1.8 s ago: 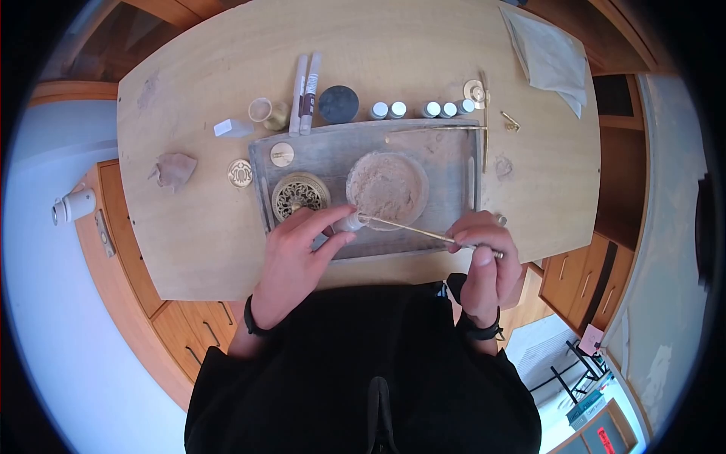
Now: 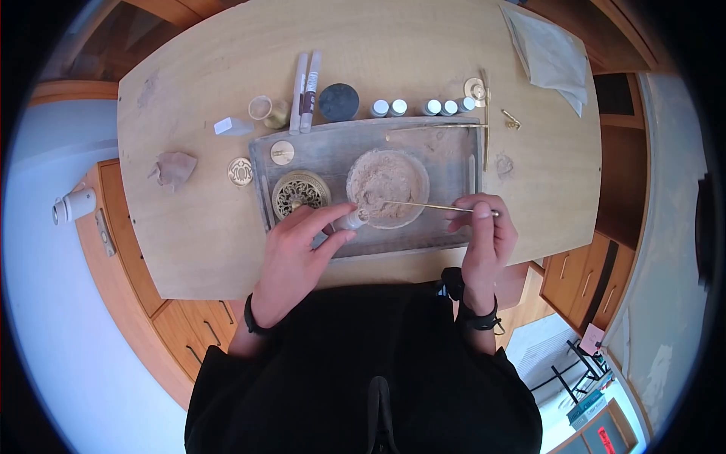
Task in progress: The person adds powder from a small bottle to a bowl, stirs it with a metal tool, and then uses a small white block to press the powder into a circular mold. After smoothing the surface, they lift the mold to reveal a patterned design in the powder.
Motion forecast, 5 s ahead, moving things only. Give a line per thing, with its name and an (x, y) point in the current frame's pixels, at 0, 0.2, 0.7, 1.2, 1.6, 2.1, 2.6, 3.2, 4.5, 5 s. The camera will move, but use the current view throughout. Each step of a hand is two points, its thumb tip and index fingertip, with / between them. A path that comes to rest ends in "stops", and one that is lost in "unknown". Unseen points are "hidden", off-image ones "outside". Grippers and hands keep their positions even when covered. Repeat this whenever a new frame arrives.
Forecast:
long thin brass spoon: (434, 207) (448, 216) (436, 230) (438, 206) (434, 226) (436, 206) (442, 224) (443, 213) (441, 229) (442, 208)
right hand: (476, 204)/(458, 203) (501, 214)/(477, 213) (488, 245)/(465, 236) (482, 202)/(463, 202) (492, 228)/(469, 224) (467, 205)/(452, 202) (501, 223)/(476, 222) (490, 221)/(471, 216) (503, 232)/(478, 228) (487, 215)/(465, 213)

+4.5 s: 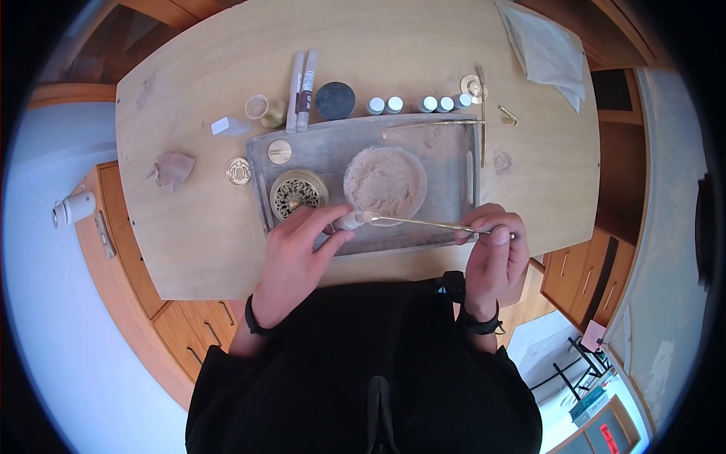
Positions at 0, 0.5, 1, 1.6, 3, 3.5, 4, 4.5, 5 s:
long thin brass spoon: (439, 225) (439, 204) (444, 211) (440, 201) (436, 203) (439, 220) (436, 221) (441, 209) (435, 223)
right hand: (501, 228)/(476, 224) (484, 211)/(462, 208) (502, 208)/(476, 207) (487, 207)/(468, 204) (469, 201)/(453, 201) (496, 221)/(473, 217) (481, 233)/(462, 226) (488, 206)/(466, 206) (486, 230)/(465, 225)

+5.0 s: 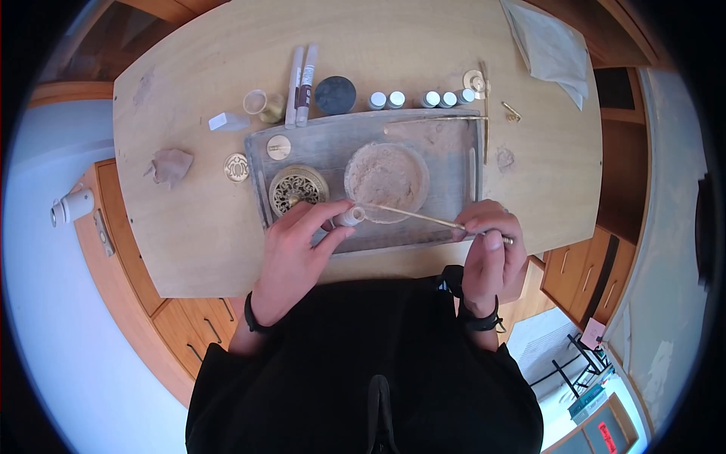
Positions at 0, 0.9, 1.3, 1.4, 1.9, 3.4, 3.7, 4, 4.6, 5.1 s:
long thin brass spoon: (438, 221) (434, 227) (433, 204) (433, 203) (432, 225) (438, 201) (437, 203) (443, 210) (445, 208) (437, 219)
right hand: (489, 229)/(469, 223) (486, 237)/(464, 229) (465, 201)/(447, 200) (473, 200)/(454, 200) (486, 231)/(464, 226) (480, 210)/(460, 206) (485, 202)/(464, 201) (498, 213)/(473, 211) (500, 210)/(475, 208) (495, 223)/(471, 220)

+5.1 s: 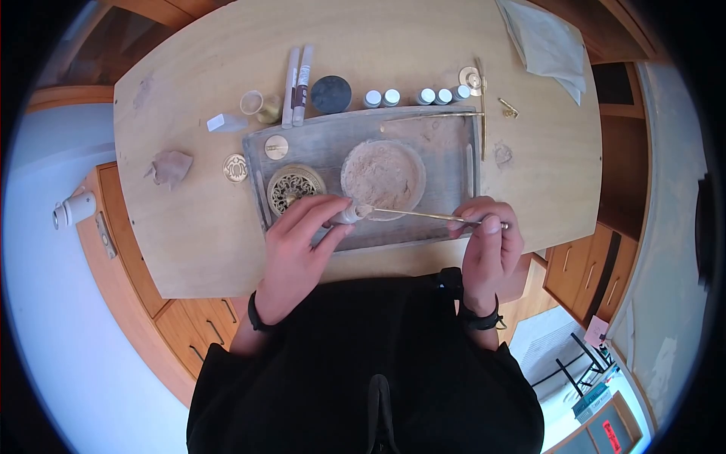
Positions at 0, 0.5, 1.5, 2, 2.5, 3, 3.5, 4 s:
long thin brass spoon: (434, 216) (459, 216) (482, 166) (453, 156) stops
small glass powder bottle: (347, 213) (338, 225) (344, 224) (338, 227) (352, 233) (365, 243) hidden hidden
small silver screw cap: (502, 209) (502, 209) (502, 209) (502, 209) (521, 208) (394, 249) hidden hidden
left hand: (345, 228)/(344, 202) (340, 237)/(336, 210) (346, 238)/(344, 211) (343, 238)/(344, 212) (351, 244)/(355, 217) (362, 255)/(365, 228) (366, 282)/(373, 259) (367, 287)/(376, 268)
right hand: (492, 218)/(468, 215) (521, 234)/(494, 225) (521, 158)/(503, 160) (535, 185)/(536, 178) (515, 212)/(521, 198) (388, 261)/(398, 247) (381, 290)/(380, 273) (390, 296)/(398, 286)

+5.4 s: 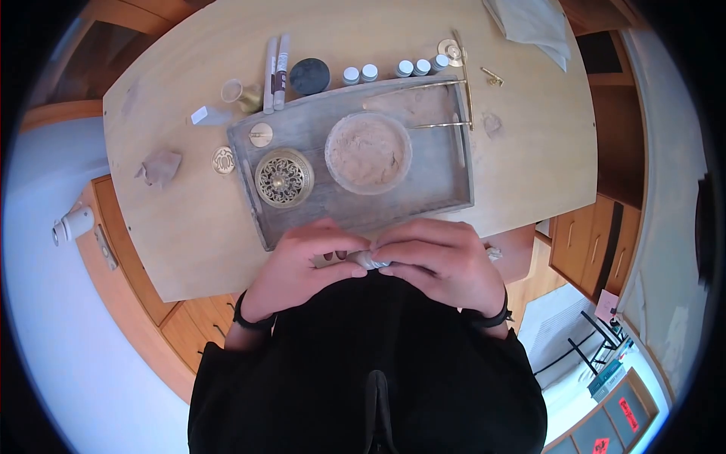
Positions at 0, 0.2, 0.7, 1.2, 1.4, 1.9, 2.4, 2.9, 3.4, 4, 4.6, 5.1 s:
small glass powder bottle: (363, 259) (364, 246) (362, 242) (362, 261) (361, 258) (358, 250) (359, 243) (362, 242) (363, 239) (368, 248) (364, 241) (486, 40)
small silver screw cap: (380, 261) (381, 245) (378, 240) (385, 262) (383, 258) (380, 250) (378, 241) (382, 242) (383, 237) (389, 244) (383, 235) (510, 50)
left hand: (359, 272)/(366, 247) (365, 263)/(368, 237) (360, 255)/(361, 228) (361, 275)/(368, 250) (360, 273)/(366, 248) (360, 263)/(363, 235) (360, 259)/(360, 231) (363, 258)/(365, 230) (365, 255)/(367, 228) (372, 266)/(373, 235) (370, 262)/(368, 228) (326, 245)/(312, 190)
right hand: (386, 266)/(378, 249) (383, 264)/(384, 238) (375, 252)/(396, 235) (391, 272)/(384, 254) (392, 269)/(385, 250) (385, 263)/(381, 241) (369, 257)/(384, 234) (371, 260)/(394, 239) (377, 252)/(398, 234) (379, 255)/(400, 242) (370, 250)/(390, 233) (493, 55)/(506, 38)

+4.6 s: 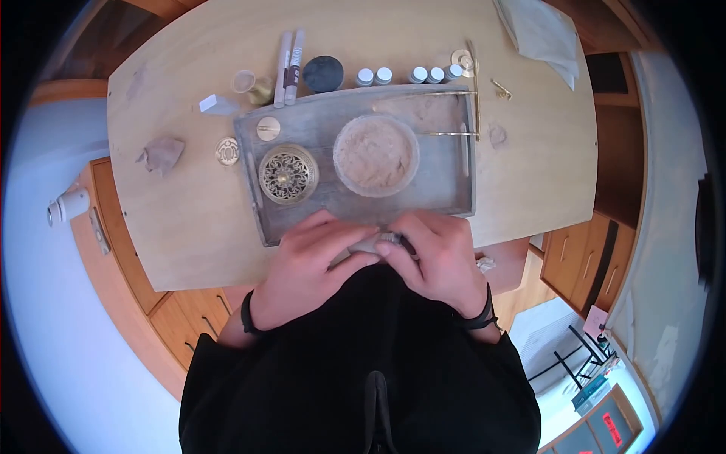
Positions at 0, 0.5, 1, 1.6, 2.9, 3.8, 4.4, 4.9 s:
small glass powder bottle: (366, 243) (505, 56) (410, 68) (405, 78) stops
small silver screw cap: (387, 238) (528, 69) (414, 60) (408, 72) stops
left hand: (371, 264)/(372, 231) (328, 245)/(319, 189) (317, 247)/(306, 201) (323, 245)/(315, 205) stops
right hand: (373, 252)/(393, 237) (510, 71)/(524, 57) (409, 69)/(408, 56) (405, 79)/(404, 65) (428, 70)/(428, 54) (436, 77)/(431, 50) (457, 74)/(445, 52) (447, 78)/(439, 57)

